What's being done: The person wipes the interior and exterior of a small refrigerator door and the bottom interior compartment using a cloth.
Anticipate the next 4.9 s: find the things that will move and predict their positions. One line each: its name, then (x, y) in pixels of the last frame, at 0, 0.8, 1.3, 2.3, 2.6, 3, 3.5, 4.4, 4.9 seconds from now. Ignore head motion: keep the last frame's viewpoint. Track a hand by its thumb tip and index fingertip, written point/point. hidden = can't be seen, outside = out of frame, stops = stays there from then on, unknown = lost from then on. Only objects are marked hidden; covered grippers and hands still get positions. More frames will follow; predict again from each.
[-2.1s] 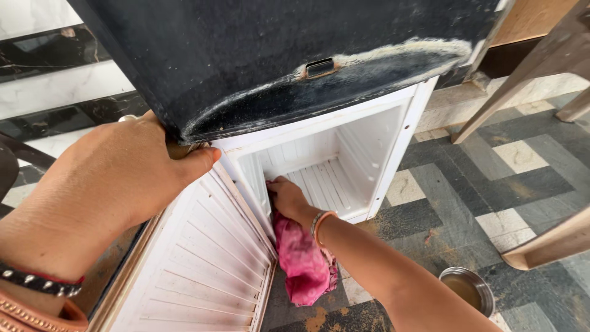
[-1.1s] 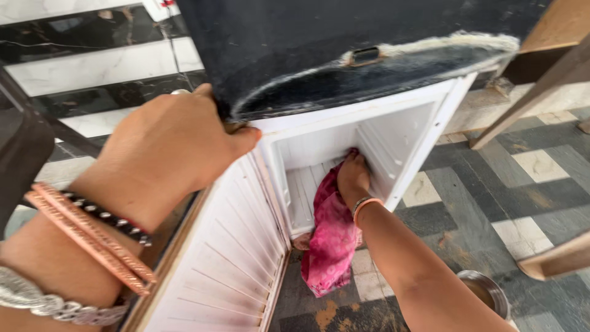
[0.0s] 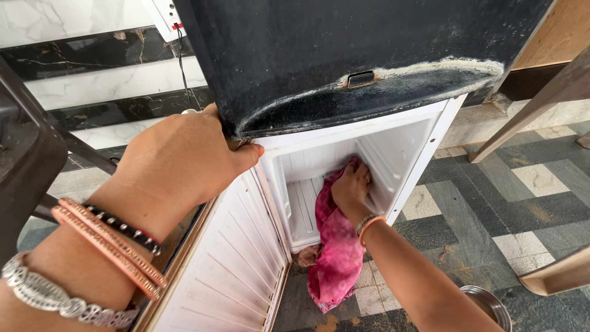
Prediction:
pink patterned cloth: (336, 242) (340, 212) (334, 238) (329, 245) (321, 237) (317, 244) (318, 236) (326, 223) (330, 217)
left hand: (258, 147)/(205, 135) (257, 153)/(203, 153) (257, 152)/(206, 146) (260, 152)/(212, 151) (259, 151)/(210, 144) (260, 154)/(210, 137) (258, 152)/(212, 129) (258, 150)/(203, 138) (259, 151)/(208, 137)
right hand: (345, 180)/(355, 164) (288, 170)/(286, 169) (339, 162)/(339, 160) (293, 181)/(281, 173) (290, 151)/(282, 140) (292, 161)/(287, 146) (305, 149)/(301, 133) (327, 167)/(314, 148) (330, 150)/(327, 135)

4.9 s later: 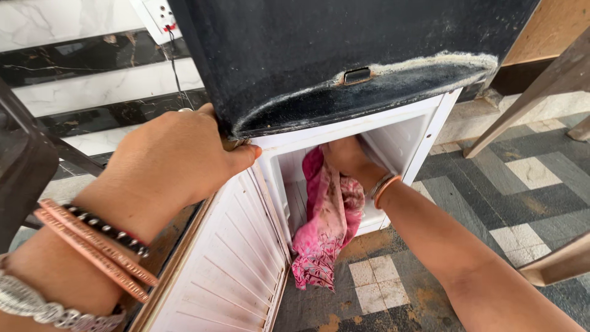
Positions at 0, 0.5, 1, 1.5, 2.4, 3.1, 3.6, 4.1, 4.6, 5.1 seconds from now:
pink patterned cloth: (326, 217) (324, 218) (324, 220) (324, 217) (321, 223) (322, 223) (319, 224) (323, 220) (319, 226) (323, 224)
right hand: (324, 150)/(321, 136) (337, 178)/(322, 153) (335, 177)/(321, 155) (339, 175)/(323, 150) (313, 169)/(301, 148) (330, 156)/(335, 131) (327, 165)/(335, 140) (322, 155)/(317, 154) (290, 154)/(288, 145) (331, 153)/(347, 129)

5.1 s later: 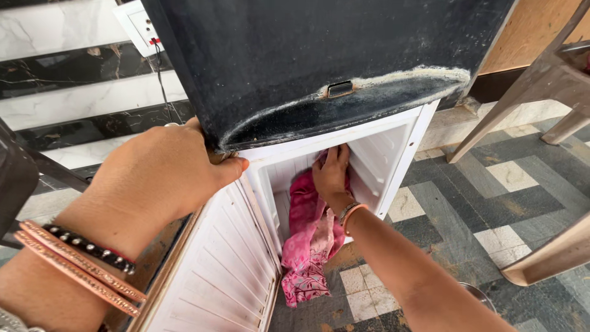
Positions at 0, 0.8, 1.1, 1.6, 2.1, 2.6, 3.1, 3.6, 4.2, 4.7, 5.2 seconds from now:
pink patterned cloth: (311, 232) (308, 245) (315, 251) (315, 246) (308, 259) (315, 247) (313, 263) (323, 279) (310, 262) (319, 256) (321, 256)
left hand: (241, 163)/(189, 155) (241, 163)/(187, 146) (240, 161)/(184, 146) (240, 172)/(199, 163) (240, 166)/(180, 161) (239, 162)/(170, 168) (241, 160)/(177, 165) (240, 160)/(180, 160) (240, 168)/(192, 159) (239, 162)/(179, 167) (242, 166)/(180, 170)
right hand: (318, 161)/(333, 137) (324, 196)/(331, 186) (323, 201)/(339, 185) (316, 193)/(328, 174) (282, 217)/(272, 198) (317, 191)/(323, 182) (286, 220)/(276, 205) (298, 250)/(286, 236) (284, 211)/(275, 197) (306, 202)/(309, 189) (319, 193)/(330, 179)

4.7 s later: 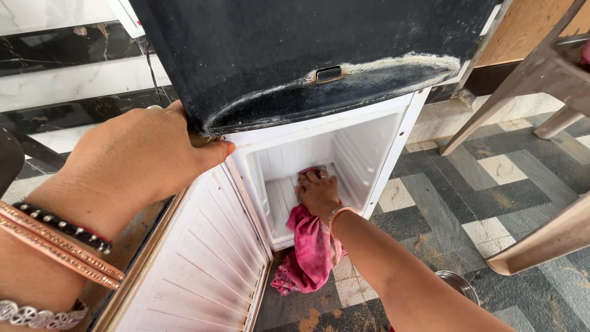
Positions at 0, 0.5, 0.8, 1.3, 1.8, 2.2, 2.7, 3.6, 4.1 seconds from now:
pink patterned cloth: (311, 244) (313, 244) (316, 243) (313, 272) (323, 251) (319, 273) (322, 250) stops
left hand: (227, 146)/(167, 150) (230, 150)/(168, 153) (233, 144)/(169, 140) (229, 145)/(171, 139) (232, 141)/(166, 134) (228, 146)/(163, 131) (232, 149)/(165, 144) (212, 160)/(181, 159) (231, 146)/(171, 136)
right hand: (299, 191)/(303, 178) (312, 182)/(325, 169) (314, 178)/(330, 165) (325, 222)/(347, 205) (315, 188)/(323, 174) (327, 223)/(336, 206) (315, 185)/(323, 179) (306, 190)/(322, 170) (313, 180)/(326, 164)

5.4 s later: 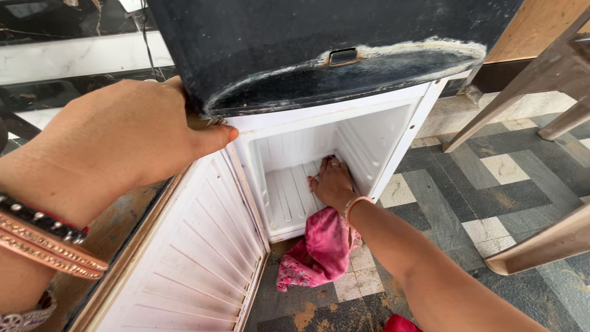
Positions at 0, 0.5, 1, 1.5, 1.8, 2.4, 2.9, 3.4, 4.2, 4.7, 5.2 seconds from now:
pink patterned cloth: (323, 245) (320, 263) (330, 248) (325, 249) (316, 248) (317, 264) (315, 242) (314, 266) (313, 263) (317, 259) (323, 241)
left hand: (229, 137)/(162, 120) (227, 131)/(172, 105) (224, 129)/(174, 105) (226, 133)/(170, 104) (229, 134)/(176, 107) (221, 133)/(168, 102) (226, 133)/(181, 106) (217, 132)/(169, 105) (225, 130)/(176, 110) (227, 131)/(176, 116) (232, 137)/(183, 119)
right hand: (310, 178)/(327, 160) (327, 206)/(341, 200) (358, 202)/(343, 190) (319, 195)/(321, 181) (289, 196)/(297, 175) (315, 222)/(309, 211) (300, 188)/(300, 177) (305, 231)/(310, 212) (298, 227)/(308, 208) (322, 221)/(329, 207) (308, 183)/(315, 170)

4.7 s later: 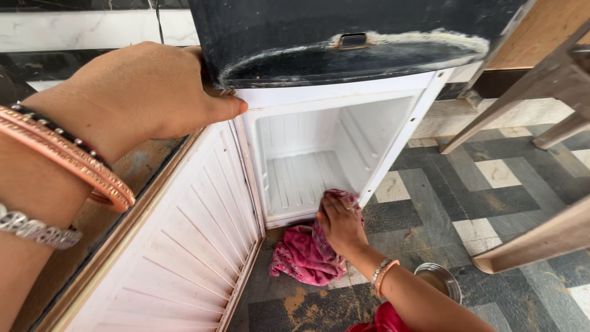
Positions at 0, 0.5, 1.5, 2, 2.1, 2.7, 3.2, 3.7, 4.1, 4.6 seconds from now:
pink patterned cloth: (310, 249) (316, 234) (312, 248) (308, 252) (308, 250) (307, 233) (302, 237) (305, 243) (302, 256) (297, 240)
left hand: (238, 110)/(189, 94) (241, 117)/(195, 98) (236, 110)/(176, 97) (233, 112)/(177, 91) (231, 112)/(177, 89) (235, 111)/(192, 98) (237, 114)/(195, 107) (240, 116)/(201, 102) (238, 108)/(197, 94) (236, 115)/(188, 110)
right hand: (317, 213)/(324, 200) (304, 177)/(312, 165) (314, 200)/(318, 187) (322, 226)/(327, 200) (318, 217)/(324, 192) (291, 173)/(306, 158) (277, 183)/(285, 165) (276, 195)/(272, 184) (291, 228)/(274, 216) (271, 190)/(269, 172)

